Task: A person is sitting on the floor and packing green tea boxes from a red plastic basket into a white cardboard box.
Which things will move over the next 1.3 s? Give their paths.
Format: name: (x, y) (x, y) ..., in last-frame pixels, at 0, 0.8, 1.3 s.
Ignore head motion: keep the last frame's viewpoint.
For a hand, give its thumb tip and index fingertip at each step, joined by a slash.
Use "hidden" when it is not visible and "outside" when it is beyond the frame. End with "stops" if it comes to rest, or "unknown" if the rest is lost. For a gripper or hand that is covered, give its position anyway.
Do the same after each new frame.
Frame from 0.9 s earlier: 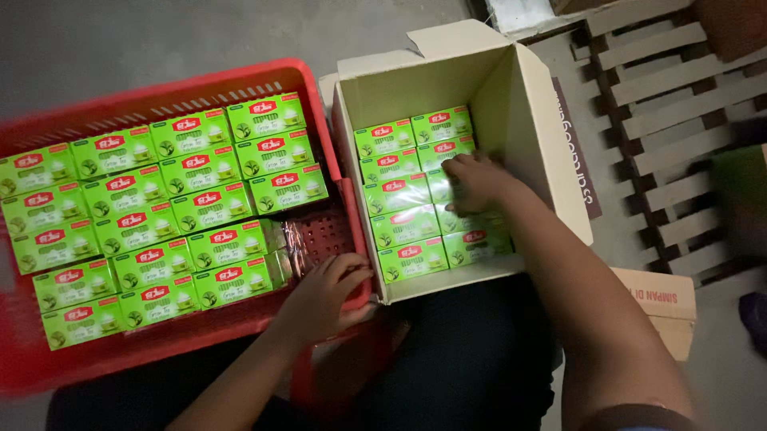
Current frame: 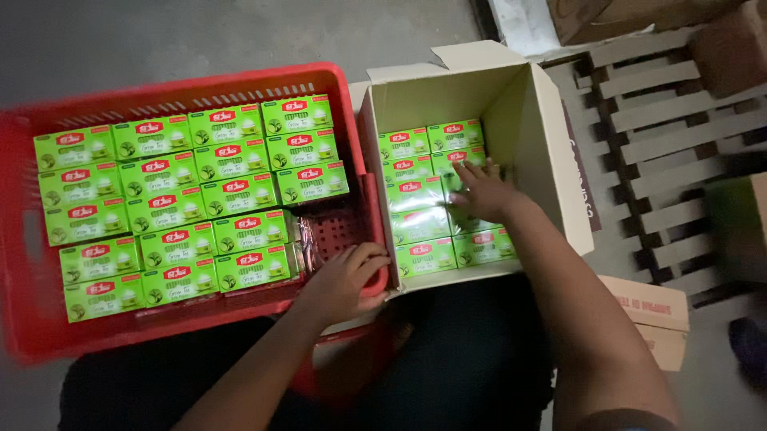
left hand: (387, 300)/(391, 266) (311, 317)/(310, 304) (246, 296)/(234, 253)
right hand: (442, 201)/(452, 168) (401, 311)/(393, 281) (387, 311)/(367, 288)

